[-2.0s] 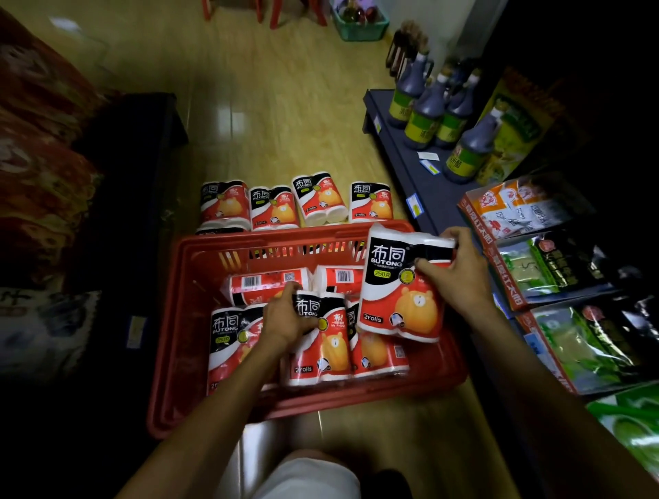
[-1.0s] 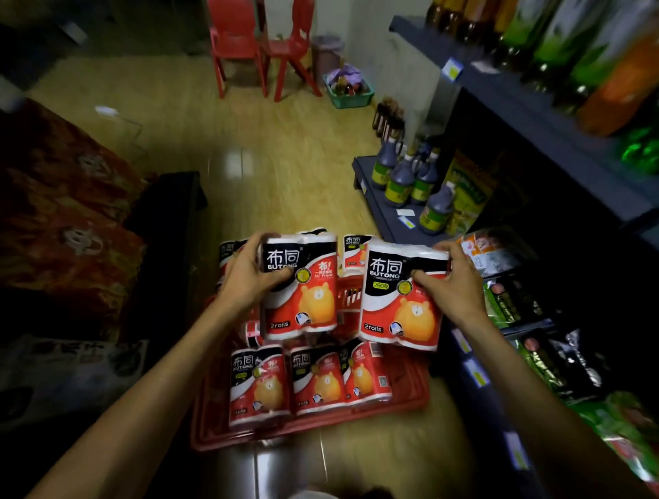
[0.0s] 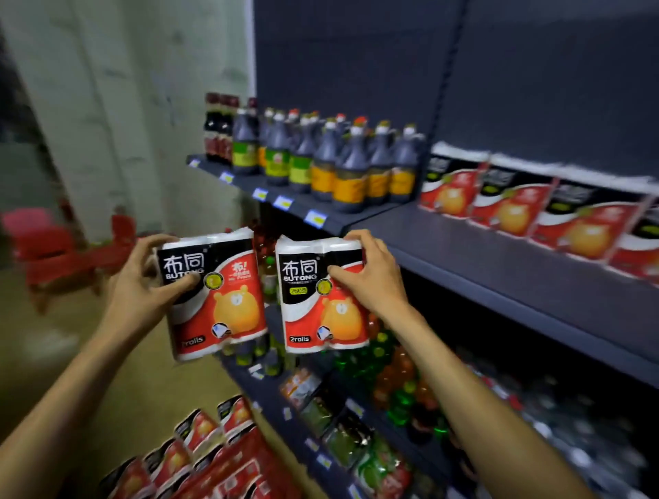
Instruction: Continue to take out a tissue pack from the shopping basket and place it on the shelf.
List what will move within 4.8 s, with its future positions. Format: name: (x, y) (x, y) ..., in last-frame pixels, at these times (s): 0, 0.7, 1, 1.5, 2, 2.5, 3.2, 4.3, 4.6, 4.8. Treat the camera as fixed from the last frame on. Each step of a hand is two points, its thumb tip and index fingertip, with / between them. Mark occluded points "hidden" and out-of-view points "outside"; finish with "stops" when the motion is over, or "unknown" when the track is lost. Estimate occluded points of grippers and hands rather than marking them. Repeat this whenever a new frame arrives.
red and black tissue pack: (322, 294) outside outside outside outside outside outside hidden hidden hidden
red and black tissue pack: (213, 294) (566, 191) (612, 186) (610, 175) (605, 188) (612, 201) (616, 206) hidden hidden hidden
left hand: (200, 281)/(185, 246) (520, 174)/(519, 133) (573, 175)/(573, 136) (589, 167)/(591, 133) (589, 181)/(592, 148) (590, 196)/(591, 167) (537, 204)/(528, 182) (175, 445)/(161, 431) outside/(178, 497) outside
right hand: (332, 268)/(345, 241) outside outside outside outside outside (638, 208)/(641, 195) (233, 417)/(234, 399) (235, 476)/(236, 460) outside/(223, 494)

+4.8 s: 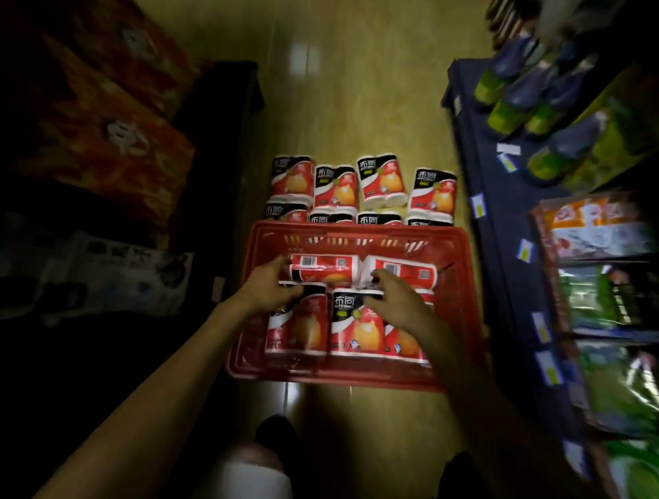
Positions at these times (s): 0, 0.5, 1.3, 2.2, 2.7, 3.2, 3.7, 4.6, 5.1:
red and black tissue pack: (298, 320) (298, 321) (372, 282) (385, 275) (382, 270) (382, 270) (398, 264) (618, 78) hidden
red and black tissue pack: hidden hidden (304, 325) (306, 324) (307, 329) (308, 333) (316, 301) outside hidden
left hand: (306, 293)/(296, 266) (298, 267)/(291, 243) (309, 279)/(303, 253) (317, 313)/(292, 283) (313, 317)/(290, 284) (317, 317)/(303, 286) (313, 283)/(299, 249) (311, 18)/outside unknown
right hand: (364, 301)/(371, 278) (295, 306)/(324, 280) (386, 259)/(407, 225) (398, 260)/(421, 228) (393, 257)/(419, 224) (392, 258)/(419, 223) (411, 251)/(437, 218) (657, 48)/outside unknown

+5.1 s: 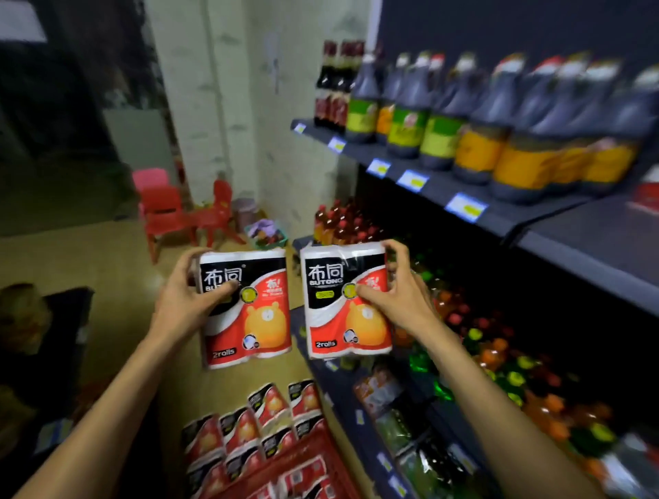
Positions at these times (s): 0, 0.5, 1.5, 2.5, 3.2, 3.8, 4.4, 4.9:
red and black tissue pack: (346, 300) (608, 212) outside outside outside outside hidden hidden
red and black tissue pack: (245, 307) (490, 124) outside outside outside outside hidden hidden
left hand: (235, 287)/(217, 257) (454, 112)/(438, 56) outside outside outside (560, 211)/(534, 179) (248, 397)/(234, 374) (246, 489)/(236, 472)
right hand: (356, 289)/(379, 244) outside outside outside outside (623, 224)/(634, 195) (313, 385)/(314, 362) (288, 473)/(290, 455)

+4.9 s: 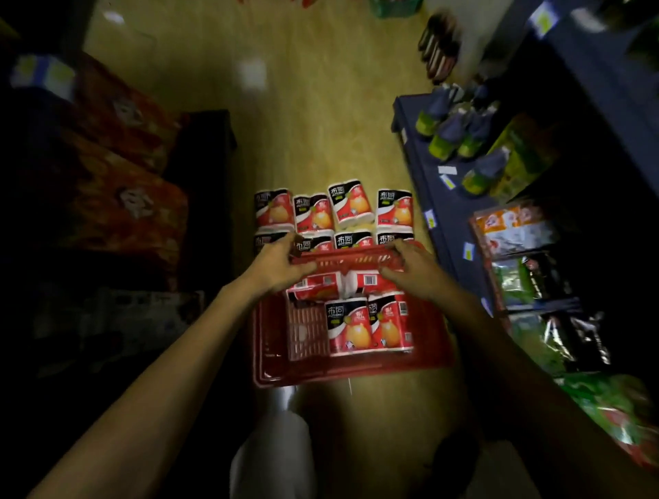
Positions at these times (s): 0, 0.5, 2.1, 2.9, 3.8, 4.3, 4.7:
red and black tissue pack: (348, 327) (348, 327) (337, 291) (321, 278) (340, 161) hidden hidden
red and black tissue pack: (390, 322) (390, 322) (386, 323) (388, 298) (489, 188) hidden hidden
left hand: (317, 266)/(305, 242) (340, 317)/(327, 301) (331, 287)/(319, 257) (315, 271)/(300, 241) (321, 143)/(289, 58) unknown
right hand: (379, 271)/(385, 251) (383, 299)/(387, 285) (380, 313)/(395, 292) (392, 292)/(401, 268) (532, 174)/(590, 105) unknown

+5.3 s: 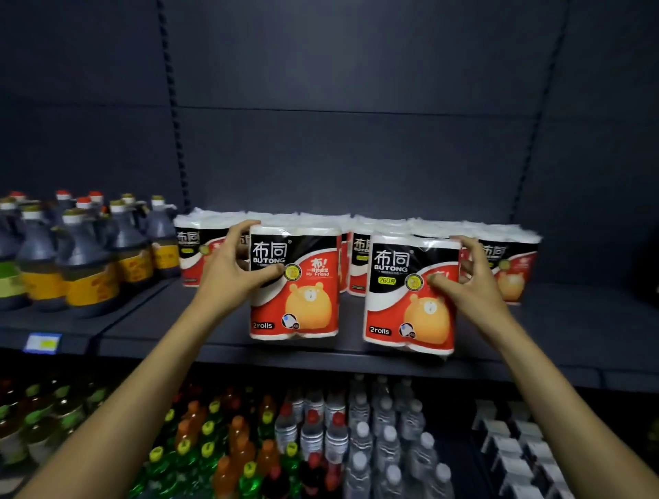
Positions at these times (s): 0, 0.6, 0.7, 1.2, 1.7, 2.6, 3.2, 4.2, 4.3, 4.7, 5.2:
red and black tissue pack: (295, 281) (280, 250) (253, 243) (183, 249) (187, 258) (191, 259) (178, 258) hidden hidden hidden hidden
red and black tissue pack: (412, 293) (381, 273) (356, 267) (275, 258) (275, 262) (253, 262) (246, 263) hidden hidden hidden hidden
left hand: (282, 267)/(262, 222) (270, 238)/(258, 200) (242, 232)/(229, 195) (173, 243)/(161, 209) (175, 254)/(164, 223) (182, 250)/(166, 222) (163, 251)/(156, 220) outside outside outside outside
right hand: (430, 279)/(450, 239) (398, 263)/(419, 228) (374, 257)/(393, 223) (289, 248)/(306, 214) (290, 252)/(305, 219) (263, 260)/(280, 227) (262, 248)/(277, 233) outside outside outside outside

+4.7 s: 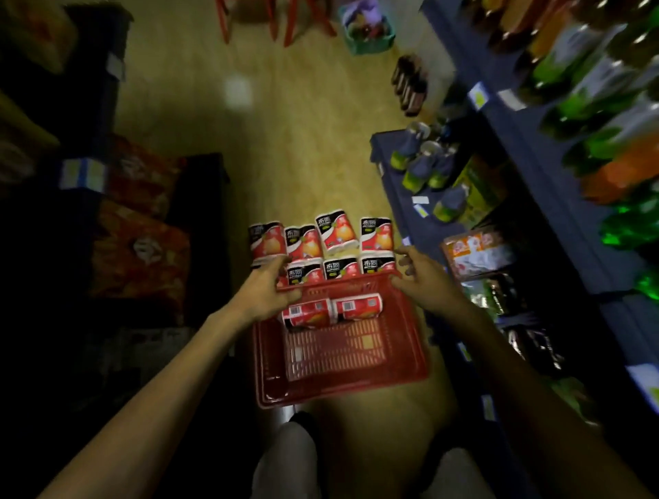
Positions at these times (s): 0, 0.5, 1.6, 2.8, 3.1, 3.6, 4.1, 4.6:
red and black tissue pack: (307, 314) (307, 314) (316, 325) (311, 334) (314, 316) (312, 313) (309, 311) (313, 316)
red and black tissue pack: (357, 307) (357, 307) (357, 307) (357, 307) (363, 306) (364, 305) (360, 306) (377, 282)
left hand: (303, 293)/(292, 260) (301, 323)/(288, 300) (308, 338)/(290, 315) (313, 311)/(302, 297) (305, 291)/(300, 281) (305, 288)/(298, 276) (301, 290)/(281, 276) (303, 293)/(291, 283)
right hand: (389, 282)/(394, 255) (358, 306)/(358, 290) (364, 307)/(364, 292) (362, 305)/(361, 289) (351, 319)/(343, 298) (353, 313)/(337, 301) (357, 315)/(356, 291) (384, 288)/(393, 269)

